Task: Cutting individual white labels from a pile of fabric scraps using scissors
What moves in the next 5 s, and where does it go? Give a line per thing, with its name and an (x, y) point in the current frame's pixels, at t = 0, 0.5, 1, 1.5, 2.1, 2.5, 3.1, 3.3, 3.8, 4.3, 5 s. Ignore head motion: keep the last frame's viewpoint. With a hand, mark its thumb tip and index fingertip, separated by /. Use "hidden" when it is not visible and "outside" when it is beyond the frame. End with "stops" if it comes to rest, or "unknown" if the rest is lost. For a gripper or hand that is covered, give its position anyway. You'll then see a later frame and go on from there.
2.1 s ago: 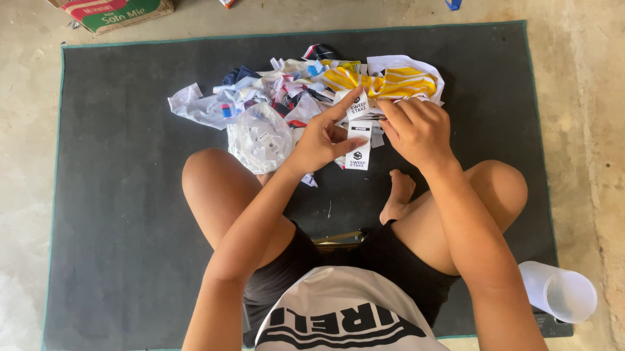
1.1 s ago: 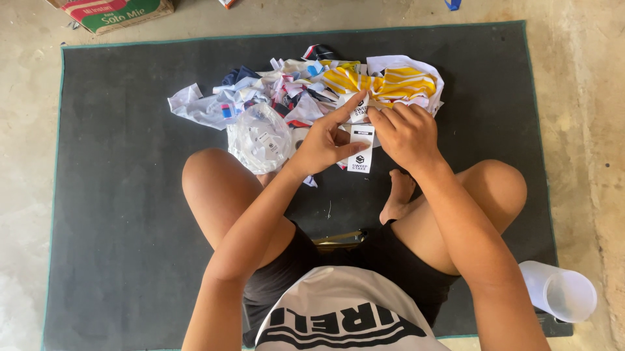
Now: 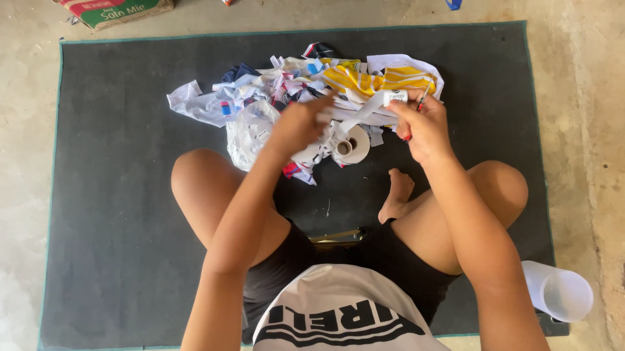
small red-handled scissors: (417, 113) (430, 103) (426, 101) (415, 106) (408, 125) (381, 112) (373, 130) (375, 135) (398, 110) (394, 114) (402, 108)
long white printed label strip: (376, 103) (381, 101) (378, 101) (388, 105) (381, 109) (350, 96) (341, 106) (343, 111) (361, 115) (358, 112) (355, 105)
left hand: (322, 126)/(337, 95) (256, 120)/(257, 115) (281, 120)/(273, 106) (389, 142)/(381, 80) (389, 128)/(390, 89) (357, 111)/(352, 66) (347, 108)/(338, 63) (351, 114)/(344, 67) (367, 137)/(370, 88) (359, 126)/(361, 98) (359, 127)/(362, 88)
right hand: (391, 103)/(396, 97) (402, 102)/(408, 97) (398, 102)/(402, 99) (388, 105)/(391, 103) (381, 124)/(385, 119) (354, 122)/(358, 117) (351, 141)/(355, 136) (353, 147)/(354, 137) (371, 120)/(372, 120) (370, 126)/(370, 120) (387, 113)/(397, 103)

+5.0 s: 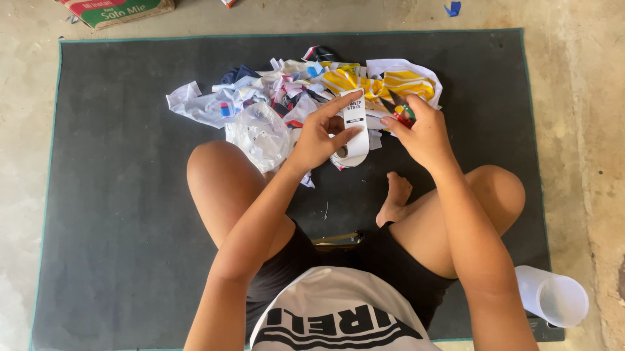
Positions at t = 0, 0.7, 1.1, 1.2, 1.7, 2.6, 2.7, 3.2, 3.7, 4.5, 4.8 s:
small red-handled scissors: (400, 112) (390, 116) (380, 122) (377, 123) (374, 124) stops
left hand: (358, 131)/(361, 93) (361, 140)/(363, 93) (361, 146)/(363, 98) stops
right hand: (386, 118)/(396, 108) (386, 120)/(395, 104) (377, 126)/(383, 109) (377, 125)/(381, 110) (381, 120)/(380, 112) (379, 120)/(374, 109) (378, 120)/(374, 110) (379, 120)/(376, 112) stops

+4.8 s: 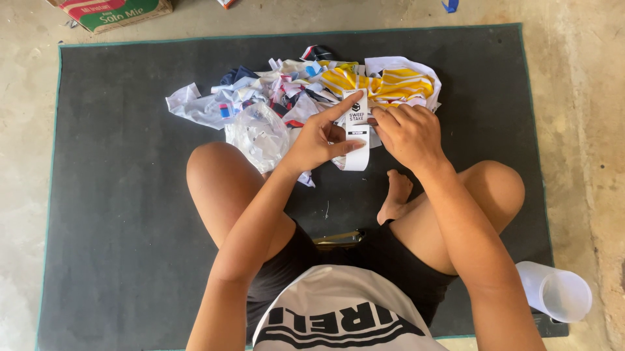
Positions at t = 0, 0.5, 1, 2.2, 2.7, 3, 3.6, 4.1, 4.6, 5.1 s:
small red-handled scissors: (369, 123) (368, 125) (368, 126) (366, 127) (365, 126) (367, 126) (399, 113) (418, 96) (428, 95) (439, 98)
long white printed label strip: (356, 109) (358, 110) (358, 112) (358, 112) (359, 111) (356, 111) (356, 109) (377, 103) (384, 101) (393, 102)
white printed label piece: hidden (359, 148) (359, 150) (359, 150) (359, 149) (356, 151) (355, 151) (330, 150) hidden hidden
left hand: (358, 146)/(359, 96) (360, 148)/(361, 98) (358, 148)/(359, 103) (360, 148)/(363, 100) (361, 149)/(364, 96) (360, 148)/(361, 91) (364, 149)/(365, 85) (331, 141)/(335, 102) (256, 131)/(256, 116) (248, 127)/(248, 115)
right hand: (378, 117)/(375, 112) (379, 119)/(372, 116) (380, 120)/(372, 117) (380, 122)/(373, 122) (380, 121)/(373, 121) (378, 121)/(368, 115) (372, 112)/(376, 104) (388, 104)/(389, 100) (397, 99)/(398, 95) (407, 100)/(409, 97)

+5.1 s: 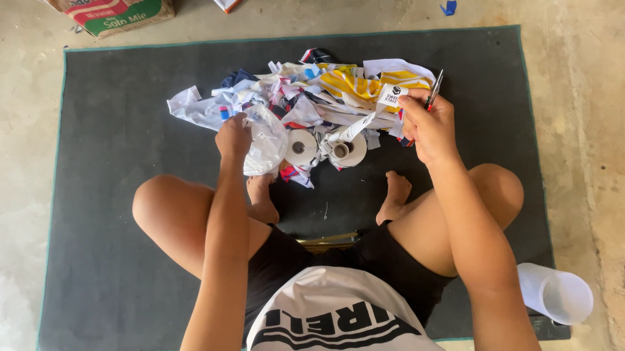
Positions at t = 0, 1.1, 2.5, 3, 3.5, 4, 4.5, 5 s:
small red-handled scissors: (432, 97) (431, 98) (375, 144) (370, 156) (361, 159) (387, 130) (391, 119) (395, 116)
long white printed label strip: (387, 100) (385, 102) (327, 125) (321, 133) (320, 126) (346, 140) (347, 133) (349, 148)
white plastic bag: (262, 141) (262, 142) (241, 139) stops
left hand: (245, 128)/(245, 116) (257, 131)/(250, 115) (308, 114)/(294, 71) (294, 103)/(287, 67) (328, 128)/(325, 88) (344, 154)/(341, 103) (340, 150)/(338, 104) (348, 162)/(357, 128)
right hand: (400, 99)/(402, 95) (399, 100)/(401, 98) (362, 151)/(361, 147) (366, 169)/(369, 167) (349, 170)/(337, 160) (362, 143)/(351, 131) (364, 131)/(356, 116) (369, 127)/(362, 117)

